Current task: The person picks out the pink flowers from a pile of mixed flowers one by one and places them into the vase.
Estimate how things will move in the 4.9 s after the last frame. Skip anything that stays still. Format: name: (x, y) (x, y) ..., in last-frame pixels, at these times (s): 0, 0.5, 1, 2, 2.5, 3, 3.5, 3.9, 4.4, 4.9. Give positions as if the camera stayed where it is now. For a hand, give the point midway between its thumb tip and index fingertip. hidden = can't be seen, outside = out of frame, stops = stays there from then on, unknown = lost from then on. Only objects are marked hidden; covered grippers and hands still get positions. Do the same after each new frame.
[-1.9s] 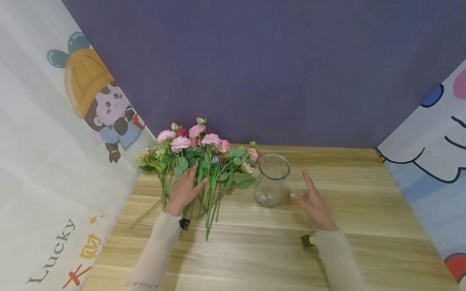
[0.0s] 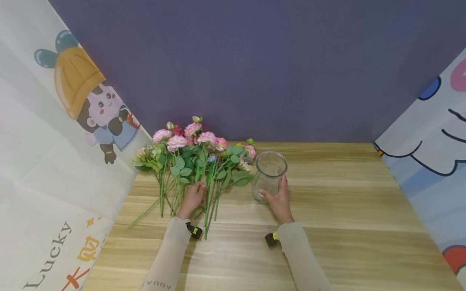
light pink peony stem with green bud: (200, 151) (200, 150) (200, 150) (197, 148) (209, 144) (224, 142) (248, 148) (264, 152) (277, 153) (283, 153)
left hand: (207, 188) (203, 185) (203, 184) (198, 179) (204, 182) (216, 187) (236, 198) (247, 204) (257, 208) (261, 206)

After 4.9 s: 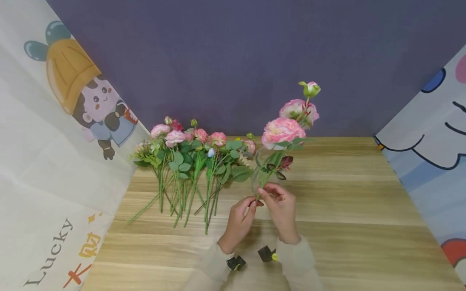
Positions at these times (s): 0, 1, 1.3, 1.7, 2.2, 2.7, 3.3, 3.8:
light pink peony stem with green bud: (283, 149) (305, 128) (317, 116) (331, 101) (342, 83) (342, 83) (320, 96) (300, 104)
left hand: (261, 202) (233, 193) (222, 190) (214, 189) stops
right hand: (263, 189) (279, 170) (285, 160) (292, 147) (299, 134) (299, 133) (290, 141) (282, 148)

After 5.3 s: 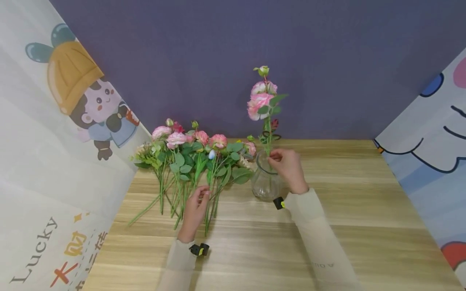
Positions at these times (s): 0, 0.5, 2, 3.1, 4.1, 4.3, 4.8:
light pink peony stem with green bud: (267, 120) (261, 123) (253, 128) stops
light pink peony stem with pink bud: (174, 155) (174, 155) (174, 155) (175, 154) (175, 151) (176, 149) (186, 146)
left hand: (210, 190) (195, 187) (179, 187) (181, 192) (183, 192) (186, 191) (199, 192)
right hand: (271, 157) (270, 159) (269, 163) (284, 152) (298, 177) (294, 181) (289, 189)

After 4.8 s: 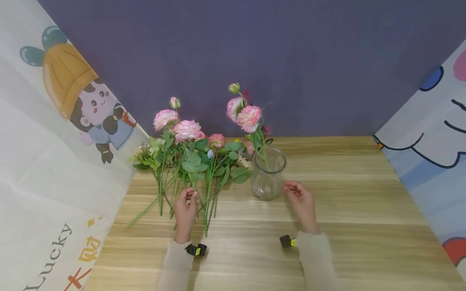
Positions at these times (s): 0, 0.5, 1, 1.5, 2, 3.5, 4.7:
light pink peony stem with pink bud: (183, 147) (206, 148) (229, 148) (252, 153) (274, 157) (292, 161) (326, 141)
left hand: (197, 193) (215, 197) (230, 199) (244, 205) (252, 208) (246, 205) (211, 199)
right hand: (288, 188) (282, 196) (264, 200) (252, 203) (256, 201) (271, 199) (298, 181)

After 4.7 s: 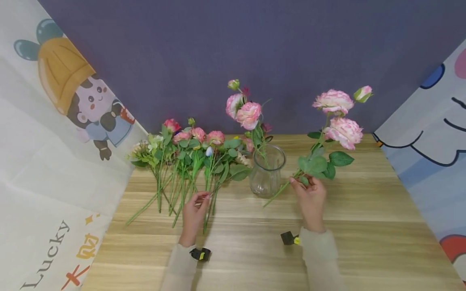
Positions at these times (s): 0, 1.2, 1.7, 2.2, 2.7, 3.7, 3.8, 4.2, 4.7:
light pink peony stem with pink bud: (326, 138) (336, 106) (338, 97) (341, 92) (344, 88) (342, 82) (342, 84) (337, 86) (331, 93)
right hand: (298, 178) (299, 151) (301, 145) (302, 141) (303, 138) (303, 135) (302, 135) (300, 137) (297, 141)

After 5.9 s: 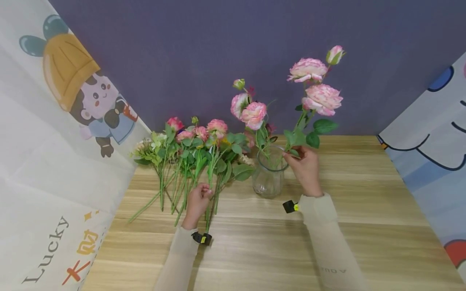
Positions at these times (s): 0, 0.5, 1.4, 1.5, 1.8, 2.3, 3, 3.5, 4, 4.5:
light pink peony stem with pink bud: (309, 109) (300, 112) (282, 116) (281, 117) (277, 118) (276, 119) (275, 126) (276, 129) (281, 130) (285, 131)
coral pink peony stem: (222, 145) (219, 144) (218, 143) (217, 142) (214, 140) (213, 138) (207, 135) (203, 133) (199, 131) (193, 130)
left hand: (212, 191) (211, 190) (211, 189) (211, 189) (210, 188) (210, 187) (208, 186) (206, 186) (204, 185) (202, 185)
right hand: (289, 152) (284, 152) (278, 153) (278, 154) (275, 155) (274, 154) (274, 152) (279, 153) (287, 152) (297, 156)

